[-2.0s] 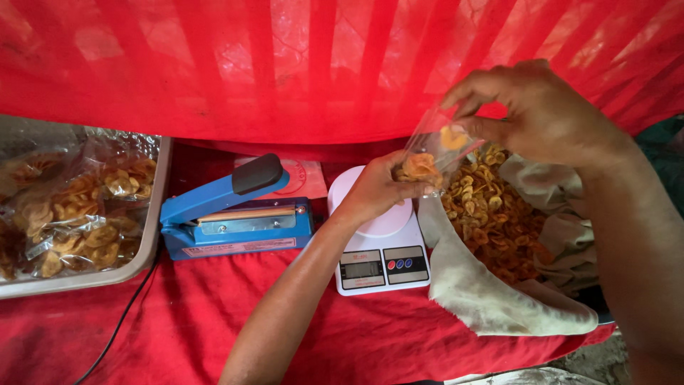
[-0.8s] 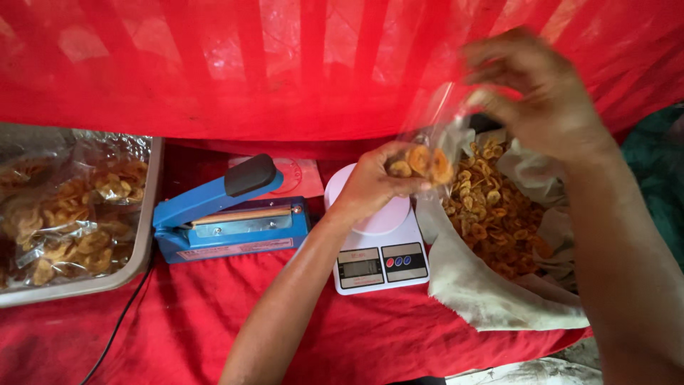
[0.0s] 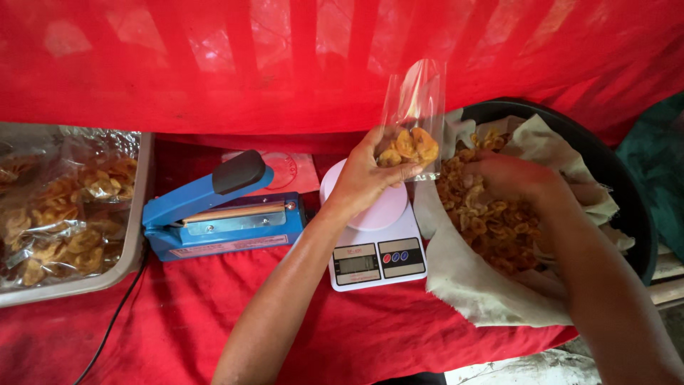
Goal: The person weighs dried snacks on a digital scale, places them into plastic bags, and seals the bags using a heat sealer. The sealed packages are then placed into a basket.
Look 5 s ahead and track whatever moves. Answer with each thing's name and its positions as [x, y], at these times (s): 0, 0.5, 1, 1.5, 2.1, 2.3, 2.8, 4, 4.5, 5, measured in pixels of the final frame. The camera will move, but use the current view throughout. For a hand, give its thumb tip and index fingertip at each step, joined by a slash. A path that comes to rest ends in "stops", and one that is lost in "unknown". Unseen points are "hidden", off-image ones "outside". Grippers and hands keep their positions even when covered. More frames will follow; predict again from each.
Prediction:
clear plastic bag of banana chips: [411, 128] [413, 130] [424, 143] [422, 141] [422, 142] [426, 146] [424, 147] [424, 151] [424, 140] [427, 148]
pinch of banana chips: hidden [491, 174] [522, 83] [483, 137] [494, 121] [539, 71] hidden hidden hidden hidden
left hand: [417, 166]/[405, 133] [420, 169]/[407, 136] [422, 184]/[415, 148] [420, 178]/[414, 146] [422, 179]/[417, 147] [425, 187]/[418, 153] [423, 185]/[420, 140] [423, 189]/[428, 157] [420, 179]/[417, 144] [423, 186]/[418, 148]
right hand: [480, 203]/[467, 184] [487, 181]/[487, 178] [529, 94]/[525, 83] [493, 136]/[490, 137] [508, 118]/[504, 113] [553, 70]/[555, 67] [447, 103]/[443, 92] [463, 124]/[457, 81] [497, 173]/[490, 167] [528, 65]/[527, 54]

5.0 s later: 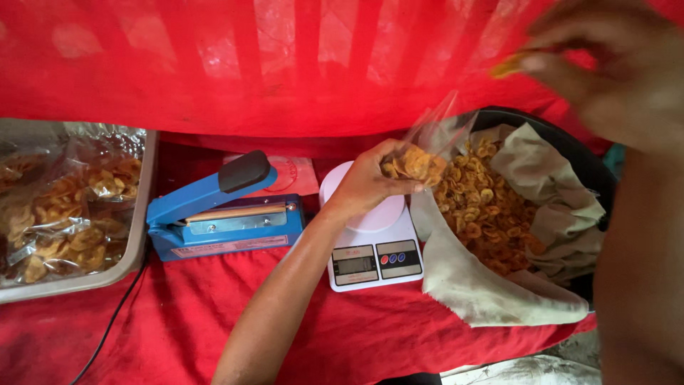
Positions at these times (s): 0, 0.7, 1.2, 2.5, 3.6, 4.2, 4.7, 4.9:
clear plastic bag of banana chips: [425, 153] [385, 164] [363, 192] [376, 184] [368, 179] [369, 183] [376, 200] [375, 203]
left hand: [421, 189]/[417, 153] [339, 101]/[314, 73] [346, 108]/[342, 82] [364, 161]/[367, 150] [360, 143]/[363, 135] [367, 148]/[364, 138] [368, 164]/[371, 150] [372, 169]/[372, 161]
right hand: [522, 75]/[521, 64] [398, 142]/[401, 134] [385, 238]/[376, 227] [425, 248]/[396, 252] [403, 229]/[390, 225] [407, 174]/[425, 156] [395, 236]/[378, 207] [390, 257]/[361, 231]

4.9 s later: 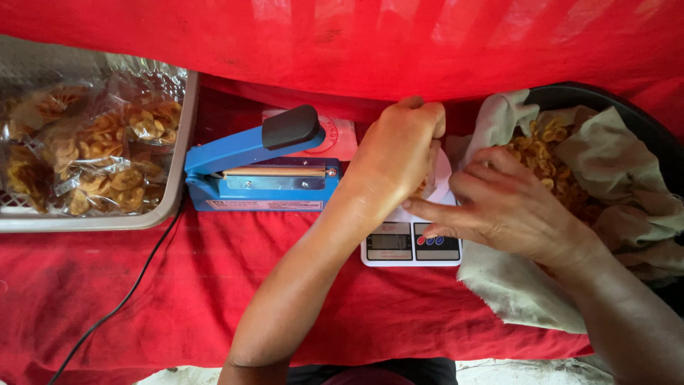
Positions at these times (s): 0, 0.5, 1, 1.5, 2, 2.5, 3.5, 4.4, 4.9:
clear plastic bag of banana chips: [427, 180] [426, 162] [437, 173] [432, 178] [433, 180] [433, 180] [432, 185] [433, 185] [420, 187]
left hand: [429, 141]/[431, 132] [420, 141]/[417, 130] [413, 199]/[429, 170] [441, 145]/[449, 127] [442, 150]/[451, 127] [440, 158]/[449, 133] [428, 171]/[428, 162] [420, 168]/[428, 161] [448, 144]/[453, 117]
right hand: [434, 240]/[407, 208] [453, 188]/[450, 174] [445, 222]/[439, 216] [518, 140]/[505, 127] [544, 176]/[536, 153] [531, 202]/[517, 196] [530, 188]/[531, 170] [505, 183]/[508, 170] [532, 218]/[515, 218]

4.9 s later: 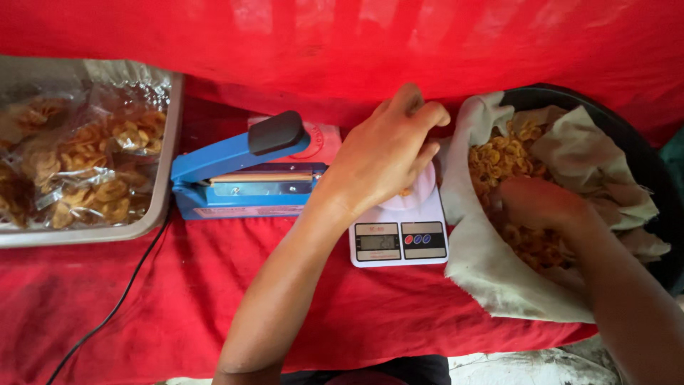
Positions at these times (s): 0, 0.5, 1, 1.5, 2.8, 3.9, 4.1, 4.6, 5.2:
clear plastic bag of banana chips: [415, 187] [415, 187] [415, 187] [415, 187] [451, 87] [427, 81] [441, 69] [450, 80] [450, 82]
left hand: [435, 148]/[438, 123] [431, 132]/[437, 114] [433, 139]/[441, 121] [418, 152]/[441, 124] [426, 97]/[436, 87] [439, 100]/[435, 85] [441, 121]/[435, 97] [438, 105]/[430, 99] [410, 89]/[417, 89]
right hand: [515, 217]/[499, 218] [452, 238]/[462, 238] [498, 193]/[516, 192] [421, 219]/[404, 206] [494, 66]/[477, 61] [460, 99]/[465, 74] [467, 91]/[453, 88] [469, 115]/[456, 83] [482, 87]/[477, 85]

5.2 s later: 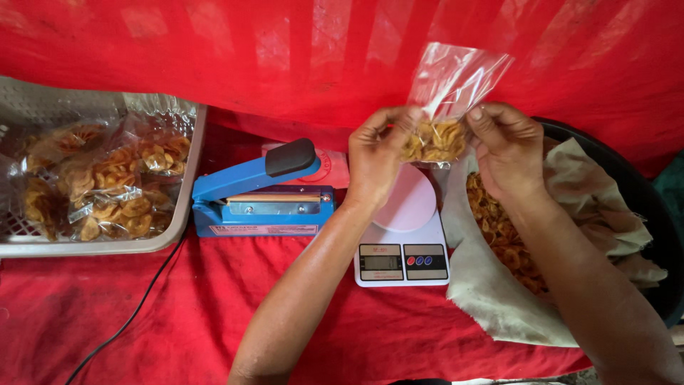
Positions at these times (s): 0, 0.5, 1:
right hand: [477, 114]/[472, 112] [491, 102]/[484, 104] [505, 97]/[500, 96]

